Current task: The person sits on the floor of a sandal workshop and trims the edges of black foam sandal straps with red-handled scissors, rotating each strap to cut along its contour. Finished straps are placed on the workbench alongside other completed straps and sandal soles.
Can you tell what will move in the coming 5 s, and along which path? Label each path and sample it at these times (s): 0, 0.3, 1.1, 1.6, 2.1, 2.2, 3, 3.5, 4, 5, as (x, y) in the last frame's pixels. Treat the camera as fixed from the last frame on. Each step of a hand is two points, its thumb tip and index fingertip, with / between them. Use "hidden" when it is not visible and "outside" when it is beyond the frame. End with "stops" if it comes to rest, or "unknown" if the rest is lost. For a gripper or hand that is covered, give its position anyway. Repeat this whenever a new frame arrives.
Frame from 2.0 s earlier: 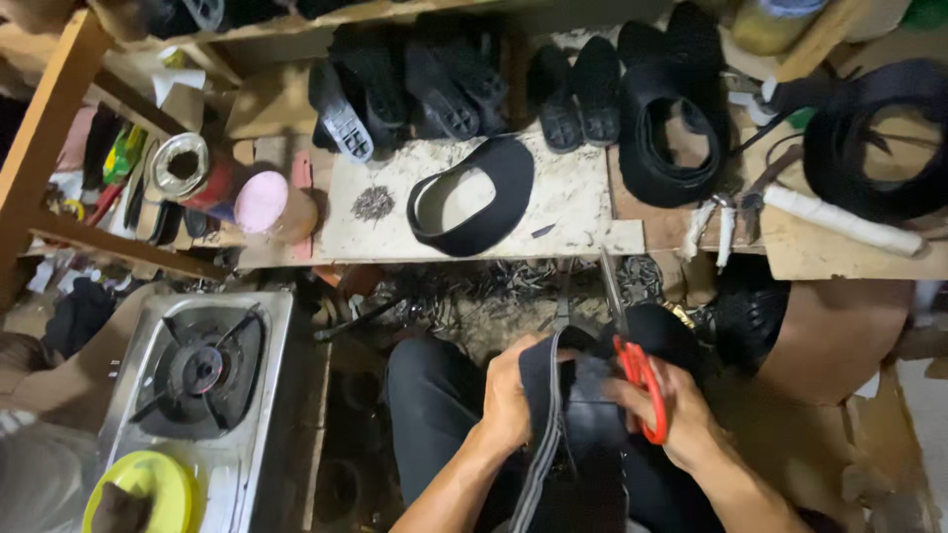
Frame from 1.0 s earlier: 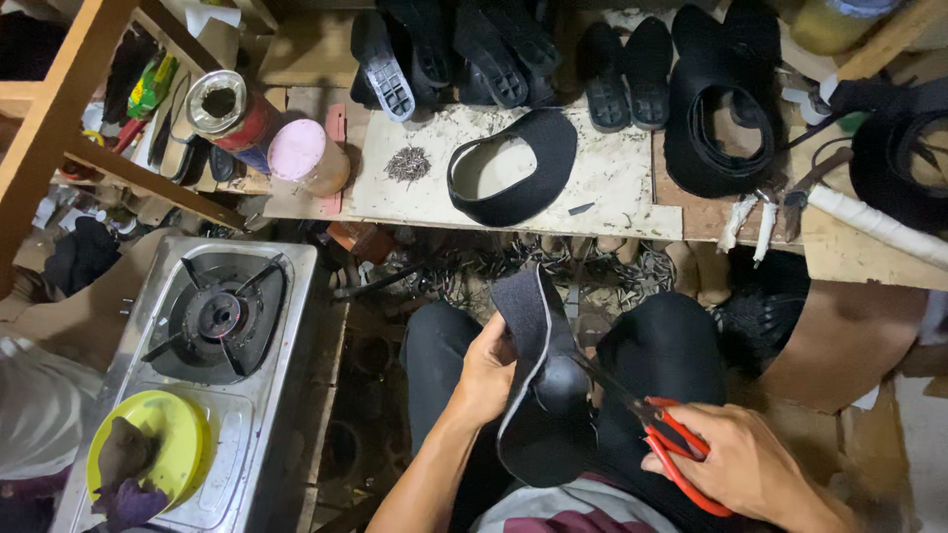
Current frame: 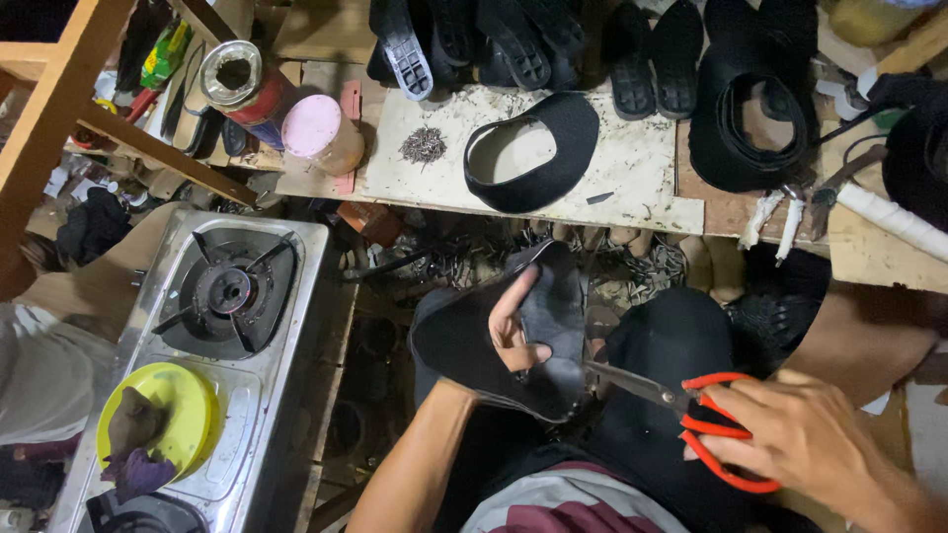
red-handled scissors: (683, 403) (643, 492) outside outside outside outside outside outside outside outside
black foam sandal strap: (507, 338) (553, 464) outside (479, 512) outside outside outside outside outside (488, 512)
left hand: (547, 352)/(532, 263) (545, 418)/(517, 344) outside/(483, 434) (476, 450)/(491, 422) (461, 459)/(459, 413) (445, 495)/(455, 449) outside/(464, 470) outside/(479, 502) outside/(450, 472) outside/(415, 473)
right hand: (708, 457)/(704, 404) outside/(656, 487) outside outside outside outside outside outside outside outside

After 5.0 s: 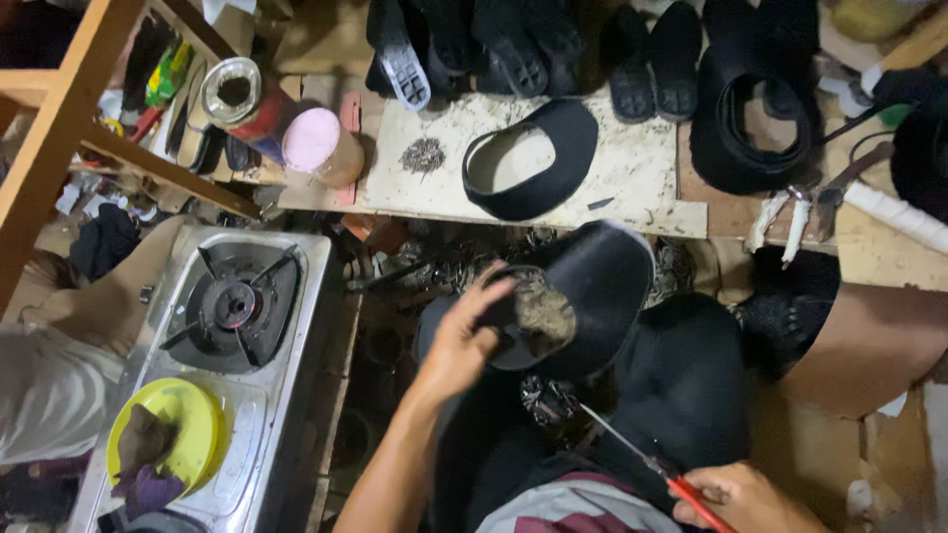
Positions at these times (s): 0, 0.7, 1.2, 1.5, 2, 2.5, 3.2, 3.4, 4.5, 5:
red-handled scissors: (662, 474) (647, 487) (613, 505) (632, 485) (667, 449) (638, 437) (647, 505) (649, 492) (650, 476) (624, 479)
black foam sandal strap: (566, 301) (553, 183) (519, 196) stops
black foam sandal strap: (752, 117) (752, 117) (752, 117) (720, 173) (524, 409) (525, 458) (535, 459) (530, 458) (538, 430) (559, 434)
left hand: (485, 342)/(511, 284) (518, 249)/(526, 194) (711, 315)/(750, 245) (740, 294)/(748, 256) (581, 370)/(593, 363) (570, 481)/(565, 407) (535, 440)/(531, 404) (535, 436)/(534, 390) (533, 416)/(529, 355) (556, 432)/(548, 367)
right hand: (688, 500)/(679, 499) (656, 513)/(661, 516) (624, 522)/(630, 529) unknown

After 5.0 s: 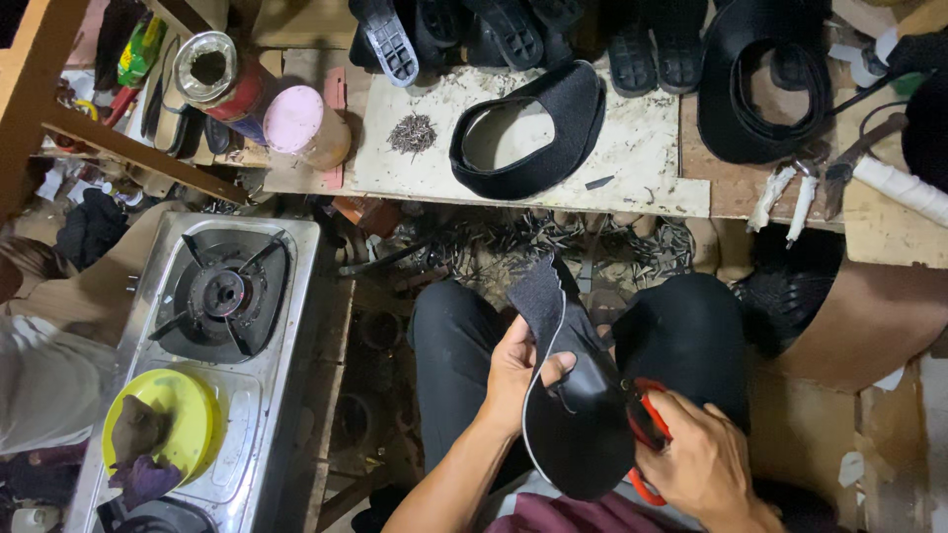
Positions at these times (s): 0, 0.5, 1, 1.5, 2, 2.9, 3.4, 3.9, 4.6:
red-handled scissors: (637, 403) (623, 406) (621, 403) (625, 392) (632, 396) (627, 388) (629, 385) (651, 430) (661, 421)
black foam sandal strap: (570, 378) (557, 396) (554, 379) (518, 374) (516, 382) (524, 398) (526, 377) (510, 352) (548, 309)
left hand: (572, 361)/(562, 302) (567, 357)/(556, 320) (545, 335)/(546, 313) (532, 330)/(527, 297) (531, 339)/(515, 299) (555, 363)/(536, 315) (556, 368)/(543, 314) (527, 341)/(547, 305) (531, 342)/(547, 287)
right hand: (639, 437)/(641, 392) (616, 424)/(626, 408) (620, 427)/(628, 419) (622, 429)/(634, 405) (625, 433)/(641, 394) (614, 421)/(635, 393) (624, 420)/(638, 402) (657, 470)/(658, 451) (670, 457)/(666, 440)

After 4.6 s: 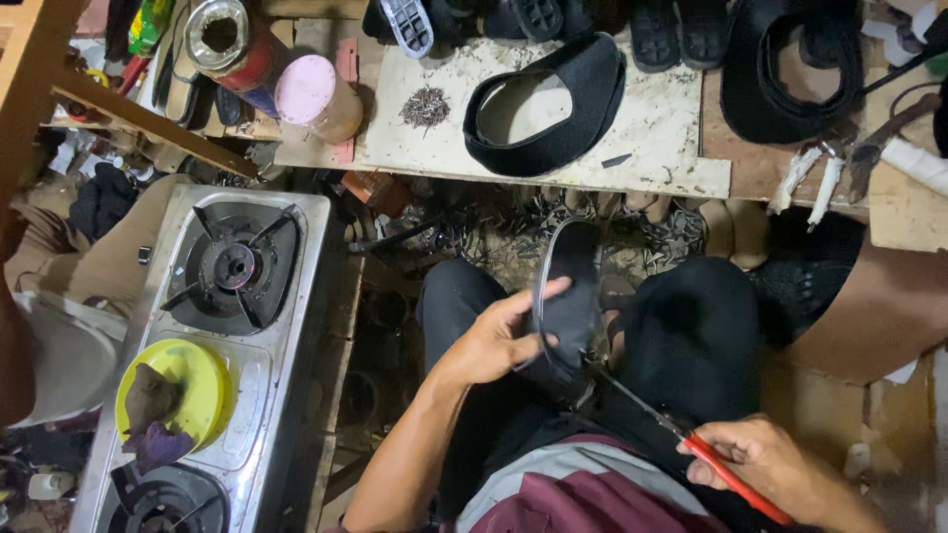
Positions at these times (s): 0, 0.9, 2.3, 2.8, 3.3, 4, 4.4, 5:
red-handled scissors: (678, 431) (645, 433) (613, 449) hidden hidden (684, 343) (680, 381) (703, 420)
black foam sandal strap: (566, 311) (549, 114) (591, 147) (571, 142) stops
black foam sandal strap: (791, 64) (791, 64) (791, 64) (791, 64) (738, 159) (620, 403) (597, 369) (583, 374)
left hand: (547, 344)/(566, 287) (512, 118)/(486, 99) (582, 220)/(570, 168) (789, 238)/(795, 173) (698, 224)/(699, 223) (602, 354)/(609, 343) (569, 331)/(568, 336) (579, 359)/(570, 282)
right hand: (686, 469)/(682, 450) (653, 463)/(672, 477) (616, 467)/(647, 483) unknown

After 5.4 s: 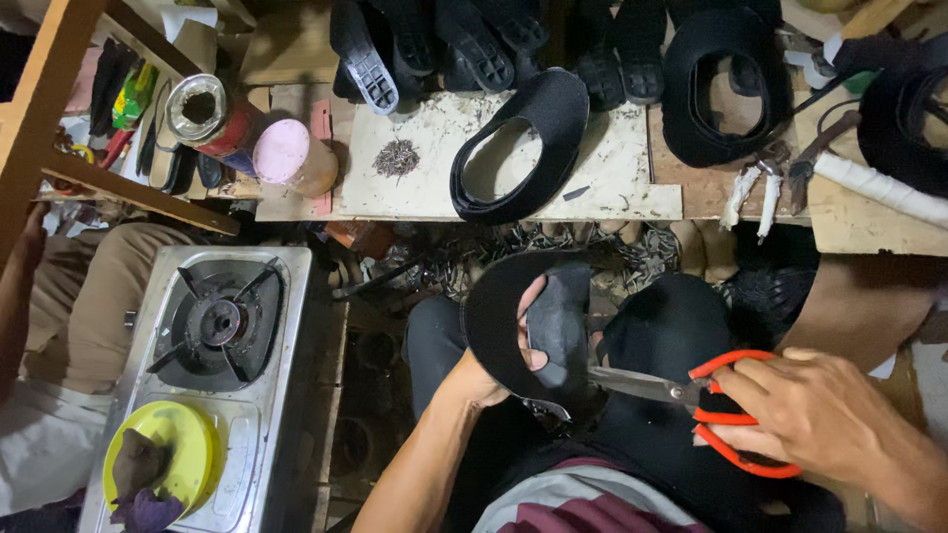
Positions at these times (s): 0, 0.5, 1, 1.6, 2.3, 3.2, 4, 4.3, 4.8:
red-handled scissors: (692, 394) (674, 397) (629, 403) (624, 405) (620, 403) (616, 395) (632, 400) (633, 334) (642, 353)
black foam sandal strap: (529, 333) (551, 362) (559, 355) (560, 363) (533, 393) (526, 418) (516, 364) (573, 404) (573, 365)
left hand: (544, 366)/(549, 280) (545, 336)/(517, 275) (556, 359)/(525, 298) (558, 365)/(531, 298) (522, 335)/(517, 304) (536, 369)/(526, 328) (523, 374)/(507, 303) (567, 414)/(567, 347) (558, 398)/(550, 323)
right hand: (725, 440)/(721, 404) (671, 450)/(684, 396) (610, 437)/(636, 389) (618, 434)/(630, 407) (621, 436)/(629, 400) (616, 429)/(625, 399) (612, 433)/(632, 407) (615, 373)/(631, 345) (627, 392)/(632, 365)

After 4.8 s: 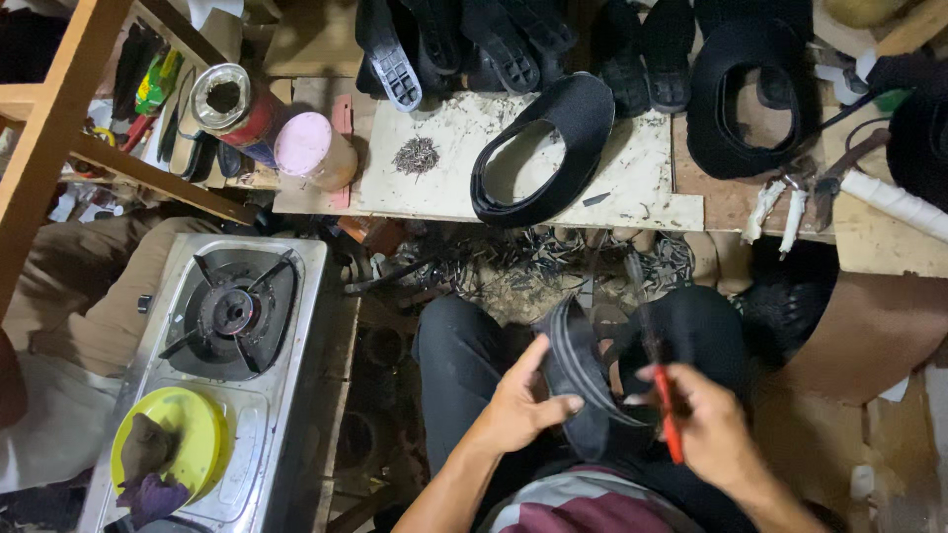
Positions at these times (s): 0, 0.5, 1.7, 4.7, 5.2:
red-handled scissors: (658, 367) (676, 422) (695, 454) (639, 430) (706, 407)
black foam sandal strap: (590, 378) (554, 363) (601, 412) (567, 155) (567, 155)
black foam sandal strap: (754, 99) (754, 99) (754, 99) (783, 122) (680, 271)
left hand: (572, 410)/(565, 332) (550, 374)/(551, 304) (550, 395)/(585, 337) (753, 219)/(755, 192) (647, 279)/(659, 268)
right hand: (642, 406)/(647, 379) (688, 463)/(673, 436) (712, 491)/(717, 492) (641, 436)/(654, 449) (694, 408)/(695, 424)

